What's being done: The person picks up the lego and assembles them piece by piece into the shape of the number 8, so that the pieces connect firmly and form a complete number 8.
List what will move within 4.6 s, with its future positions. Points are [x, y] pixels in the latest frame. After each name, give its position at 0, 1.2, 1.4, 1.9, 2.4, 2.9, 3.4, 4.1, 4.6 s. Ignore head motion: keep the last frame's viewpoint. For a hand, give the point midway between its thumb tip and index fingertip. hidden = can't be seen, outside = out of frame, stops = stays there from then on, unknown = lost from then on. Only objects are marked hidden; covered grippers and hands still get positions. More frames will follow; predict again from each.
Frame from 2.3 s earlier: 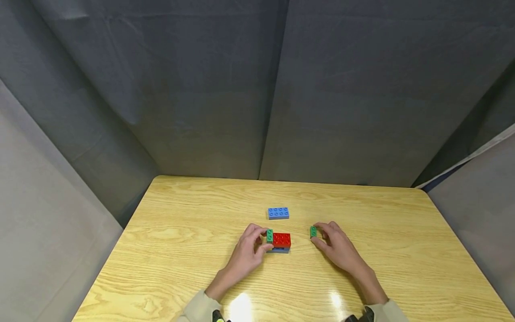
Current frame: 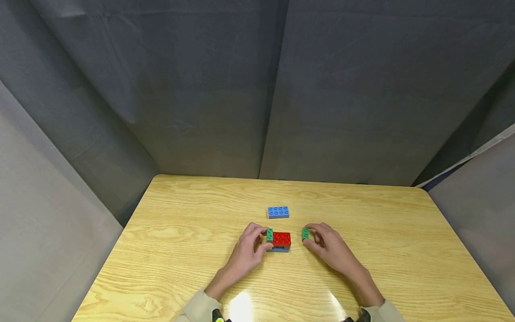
small green lego brick: [305, 233] [303, 233] [302, 233] [301, 233] [299, 233] [297, 235] [295, 234] [291, 236] [290, 236]
right hand: [310, 232] [308, 231] [308, 231] [306, 232] [305, 233] [302, 233] [300, 234] [296, 236] [295, 236]

